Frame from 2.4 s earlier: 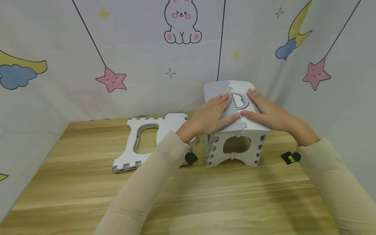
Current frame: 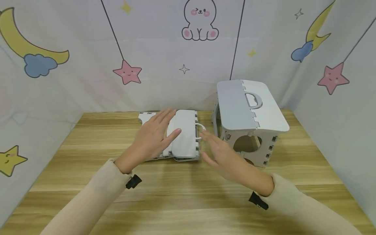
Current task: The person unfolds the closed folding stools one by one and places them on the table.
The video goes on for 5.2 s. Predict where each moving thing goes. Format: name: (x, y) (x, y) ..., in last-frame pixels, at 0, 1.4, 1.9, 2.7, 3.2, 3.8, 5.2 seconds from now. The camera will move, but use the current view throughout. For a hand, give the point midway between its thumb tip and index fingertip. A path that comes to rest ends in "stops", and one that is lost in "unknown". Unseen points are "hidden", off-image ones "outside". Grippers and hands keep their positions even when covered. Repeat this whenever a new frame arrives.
white and grey folding stool: (174, 129) (174, 129) (168, 135) (169, 135) (170, 134) (168, 131) (154, 123)
left hand: (176, 120) (149, 152) (146, 154) (145, 155) (144, 155) (142, 153) (134, 148)
right hand: (196, 140) (195, 134) (196, 133) (197, 130) (197, 128) (195, 123) (173, 101)

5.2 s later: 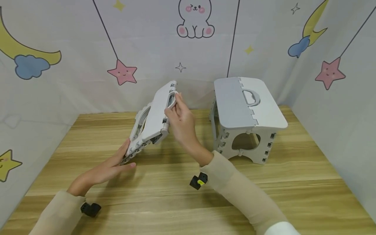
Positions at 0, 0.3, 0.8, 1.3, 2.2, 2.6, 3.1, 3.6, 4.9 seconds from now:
white and grey folding stool: (150, 123) (149, 121) (143, 119) (136, 117) (125, 116) (122, 117) (116, 120) (111, 121) (107, 122)
left hand: (131, 149) (130, 149) (128, 148) (126, 147) (121, 143) (119, 143) (116, 145) (114, 144) (107, 137)
right hand: (169, 100) (165, 98) (153, 90) (143, 85) (119, 78) (111, 78) (96, 79) (87, 81) (79, 80)

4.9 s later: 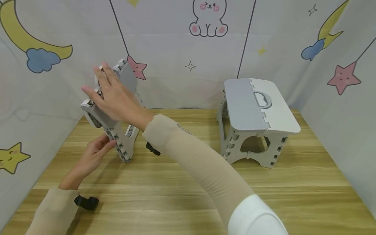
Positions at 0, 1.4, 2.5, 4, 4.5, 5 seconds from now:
white and grey folding stool: (116, 121) (122, 110) (121, 111) (125, 112) (128, 112) (129, 112)
right hand: (89, 78) (127, 124) (120, 138) (129, 139) (132, 139) (136, 139)

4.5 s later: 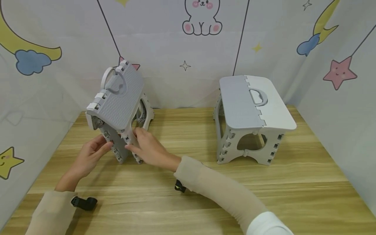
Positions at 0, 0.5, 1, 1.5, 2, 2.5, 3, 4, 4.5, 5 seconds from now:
white and grey folding stool: (122, 112) (123, 113) (126, 113) (127, 113) (128, 113) (130, 113) (131, 113) (134, 114) stops
right hand: (127, 140) (130, 140) (134, 140) (136, 140) (140, 141) (142, 142) (144, 142) (148, 141) (150, 142) (152, 141)

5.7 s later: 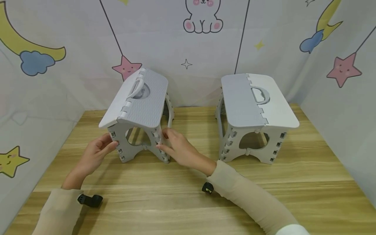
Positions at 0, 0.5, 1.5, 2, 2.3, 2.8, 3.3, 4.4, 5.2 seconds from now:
left hand: (117, 137) (117, 137) (95, 115) (105, 103) (113, 98) (121, 94) (123, 94) (124, 95) unknown
right hand: (156, 139) (157, 138) (162, 114) (149, 98) (145, 91) (142, 91) unknown

